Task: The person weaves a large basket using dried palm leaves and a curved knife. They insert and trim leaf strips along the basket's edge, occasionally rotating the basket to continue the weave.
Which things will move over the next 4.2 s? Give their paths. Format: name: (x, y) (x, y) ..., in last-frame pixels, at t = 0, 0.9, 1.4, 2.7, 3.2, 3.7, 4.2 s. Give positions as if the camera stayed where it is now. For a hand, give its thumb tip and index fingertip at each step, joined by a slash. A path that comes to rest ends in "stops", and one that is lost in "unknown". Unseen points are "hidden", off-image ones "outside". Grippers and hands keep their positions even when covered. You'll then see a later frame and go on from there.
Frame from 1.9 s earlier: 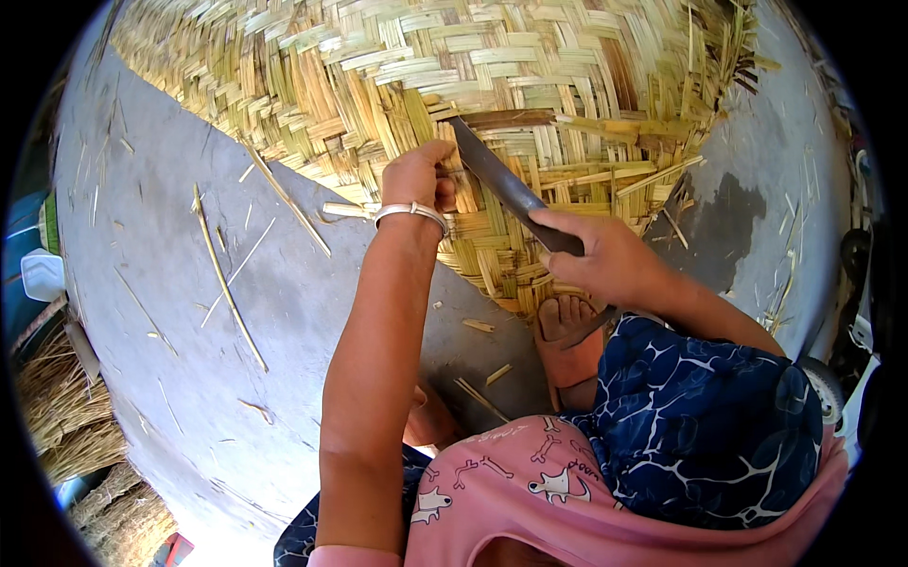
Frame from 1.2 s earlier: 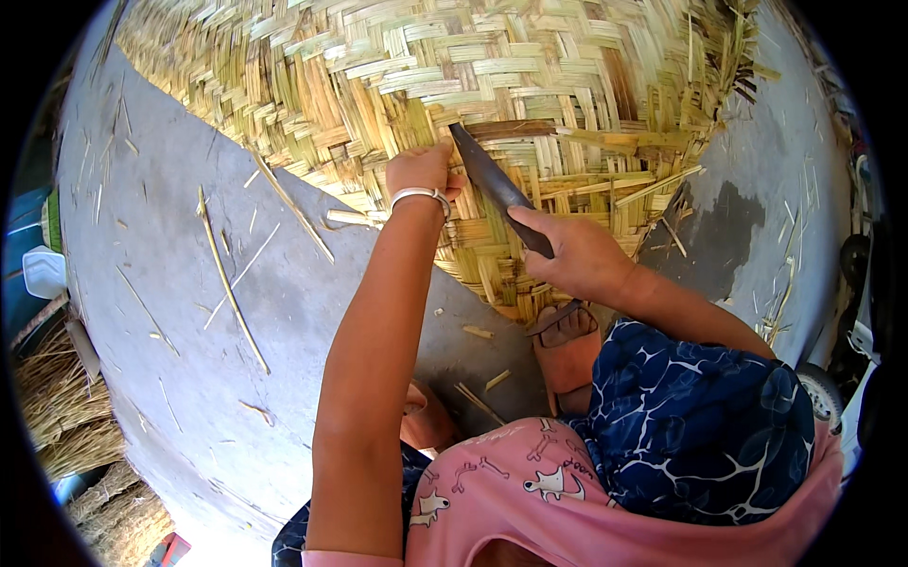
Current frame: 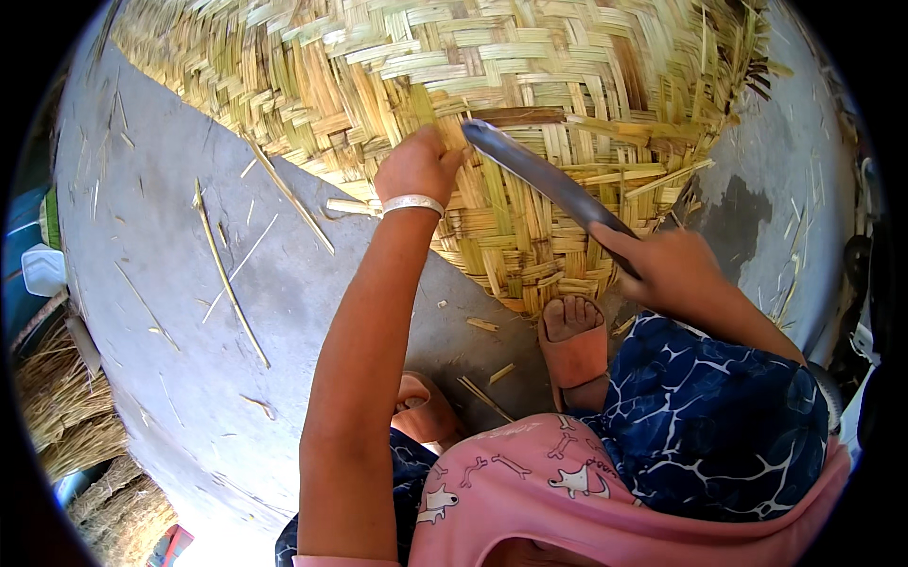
long curved dark knife: (556, 187) (507, 180) (513, 189) (413, 80) (783, 205) (761, 337) (746, 330)
left hand: (468, 152)/(434, 158) (449, 214)/(419, 210) (492, 280)/(457, 281) (499, 274)/(472, 279) (629, 289)/(631, 275) (683, 195)/(701, 153) (658, 178)/(669, 139)
right hand: (625, 276)/(598, 228) (577, 256)/(550, 203) (593, 275)/(566, 227) (484, 166)/(475, 99) (762, 259)/(762, 208) (726, 382)/(734, 355) (725, 393)/(727, 351)

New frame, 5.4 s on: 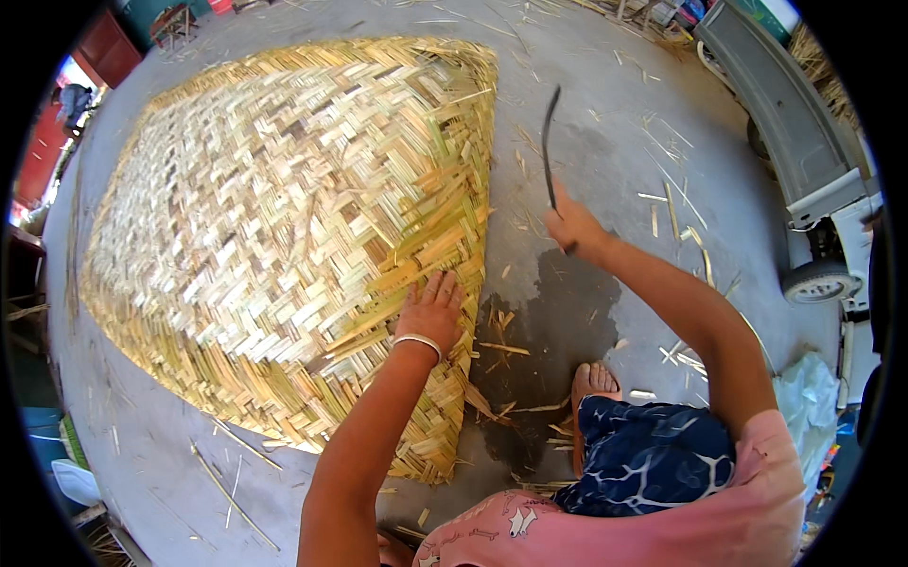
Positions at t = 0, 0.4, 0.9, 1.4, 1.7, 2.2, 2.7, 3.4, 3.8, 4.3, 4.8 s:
long curved dark knife: (546, 159) (437, 120) (426, 126) hidden hidden hidden hidden (428, 111) (431, 115) (427, 113) (470, 60)
left hand: (462, 325)/(456, 285) (494, 277)/(492, 249) (456, 238)/(438, 200) (452, 234)/(431, 206) (453, 235)/(432, 208) (456, 235)/(432, 206) (453, 231)/(431, 206) (446, 256)/(437, 217) (451, 257)/(440, 222) stops
right hand: (548, 216)/(551, 178) (456, 171)/(454, 143) (448, 182)/(445, 151) (472, 128)/(461, 103) (465, 132)/(450, 111) (468, 133)/(448, 110) (465, 138)/(449, 112) (467, 149)/(452, 125) (469, 154)/(455, 127) (473, 149)/(453, 128) (531, 77)/(499, 62)

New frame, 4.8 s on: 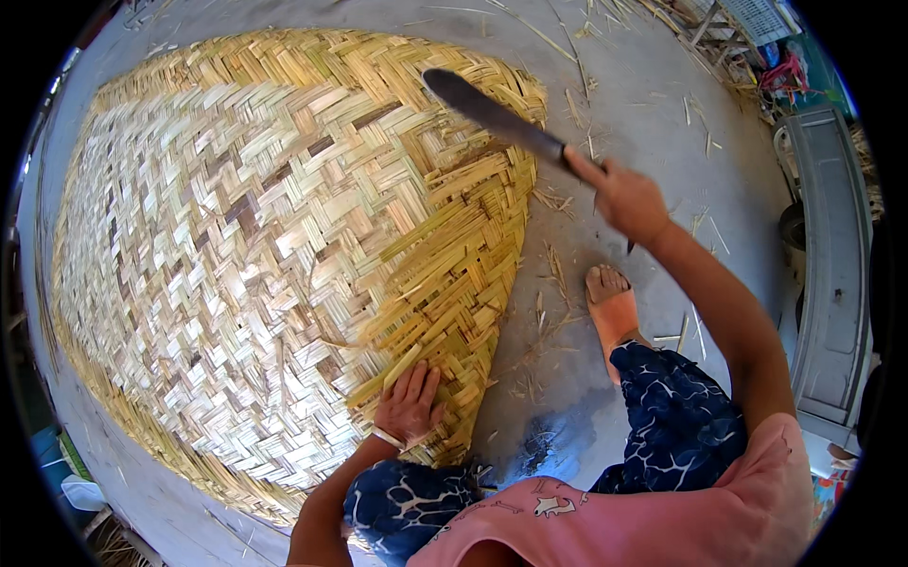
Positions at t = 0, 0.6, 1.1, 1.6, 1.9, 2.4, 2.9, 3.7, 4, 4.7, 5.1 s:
long curved dark knife: (518, 130) (491, 91) (478, 102) (495, 98) (601, 46) (510, 112) (390, 104) (387, 106) (420, 119) (394, 102) (370, 172)
left hand: (441, 405)/(434, 371) (437, 406)/(433, 374) (550, 243)/(544, 195) (480, 181)/(446, 146) (477, 188)/(443, 151) (478, 195)/(444, 158) (487, 199)/(446, 173) (477, 197)/(435, 161) (474, 206)/(437, 173) (485, 200)/(442, 168) (484, 169)/(456, 152)
right hand: (601, 190)/(564, 154) (558, 93)/(522, 92) (546, 110)/(508, 104) (554, 128)/(523, 107) (588, 92)/(580, 53) (567, 154)/(539, 119) (461, 139)/(436, 111) (454, 145)/(428, 114) (500, 171)/(473, 130) (564, 144)/(488, 95) (494, 170)/(426, 155)

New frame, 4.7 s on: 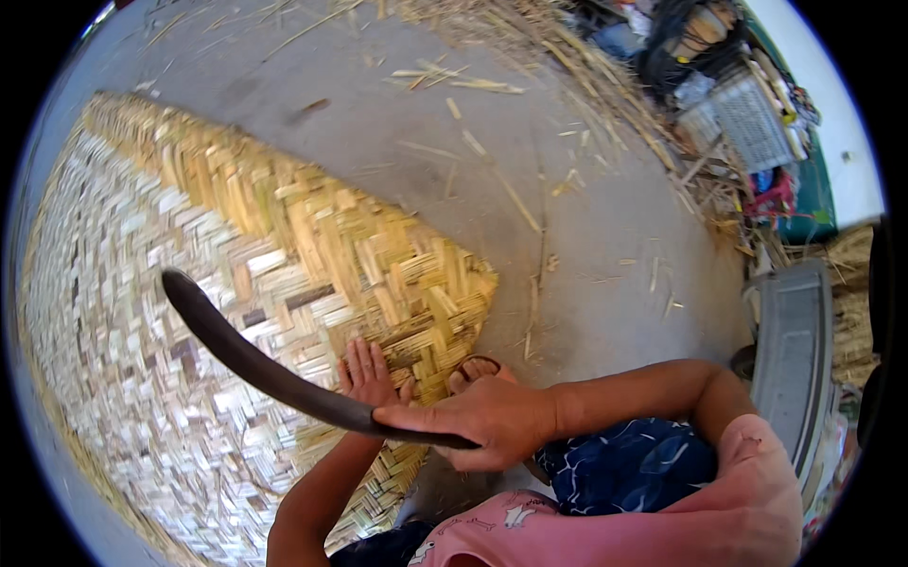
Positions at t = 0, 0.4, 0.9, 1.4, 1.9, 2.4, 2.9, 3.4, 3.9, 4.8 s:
long curved dark knife: (291, 388) (282, 402) (295, 509) (313, 525) (307, 518) stops
left hand: (406, 378)/(369, 342) (403, 364)/(380, 339) (392, 565)/(371, 553) outside outside outside outside outside outside outside
right hand: (452, 437)/(381, 394) (391, 427)/(331, 400) (369, 469)/(323, 496) (355, 502)/(328, 515) stops

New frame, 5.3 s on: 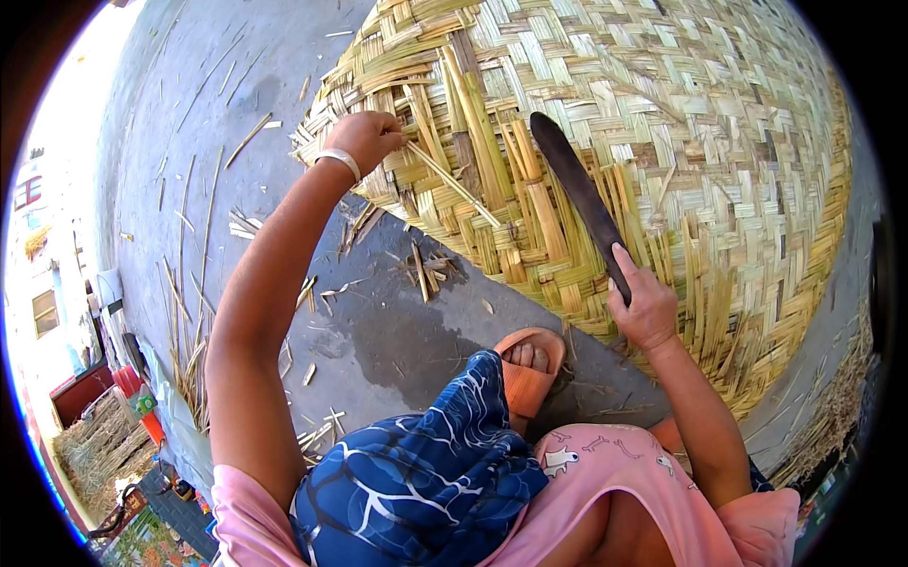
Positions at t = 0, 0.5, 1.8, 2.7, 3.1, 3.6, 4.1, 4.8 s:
long curved dark knife: (586, 204) (585, 202) (585, 200) (496, 196) (492, 196) (541, 256) (560, 271) (560, 271)
short pale leaf strip: (453, 183) (453, 183) (382, 192) (373, 97) (414, 144) (463, 219) (524, 250) (524, 259)
left hand: (402, 142)/(394, 137) (386, 143)/(383, 140) (409, 135)/(404, 127) (400, 102)/(401, 107) (426, 149)/(419, 149) (477, 219)/(478, 226) (529, 258)/(525, 268) (498, 238)/(525, 241)
right hand: (617, 284)/(618, 245) (618, 284)/(618, 244) (618, 283)/(618, 244) (566, 254)/(548, 220) (555, 245)/(541, 218) (608, 311)/(593, 279) (511, 208)/(514, 208) (504, 186)/(499, 191)

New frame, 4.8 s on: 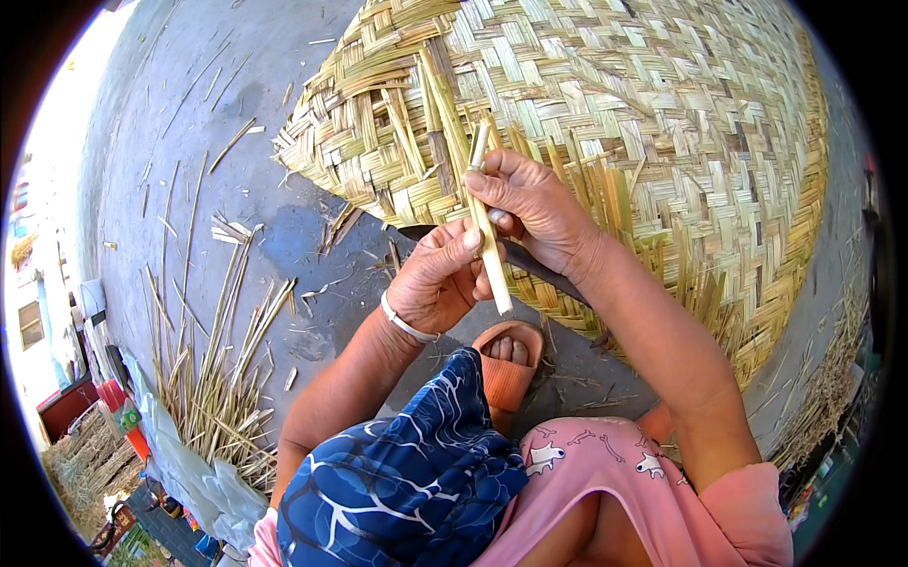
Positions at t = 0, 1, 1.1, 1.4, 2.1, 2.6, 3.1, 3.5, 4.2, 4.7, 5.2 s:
long curved dark knife: (536, 269) (536, 269) (536, 269) (536, 269) (491, 245) (497, 239) (498, 237) (497, 237) (516, 258) stops
short pale leaf strip: (484, 220) (437, 215) (436, 214) (452, 227) (339, 137) (340, 127) (344, 142) (350, 138) (367, 122) (406, 110) (394, 111)
left hand: (467, 224)/(495, 229) (453, 250)/(455, 248) (453, 250)/(456, 248) (466, 264)/(470, 264) (368, 163)/(368, 158) (374, 146)/(371, 142) (378, 156)/(379, 150) (384, 157)/(382, 152) (389, 158)/(386, 153) (389, 174)/(387, 168) (384, 175)/(387, 170)
right hand: (472, 175)/(468, 182) (419, 215)/(420, 206) (417, 208)/(418, 200) (427, 180)/(433, 179) (529, 253)/(523, 247) (542, 256)/(537, 254) (541, 253)/(538, 254) (540, 251)/(538, 250) (360, 143)/(366, 130) (392, 127)/(400, 130) (386, 129)/(392, 129)

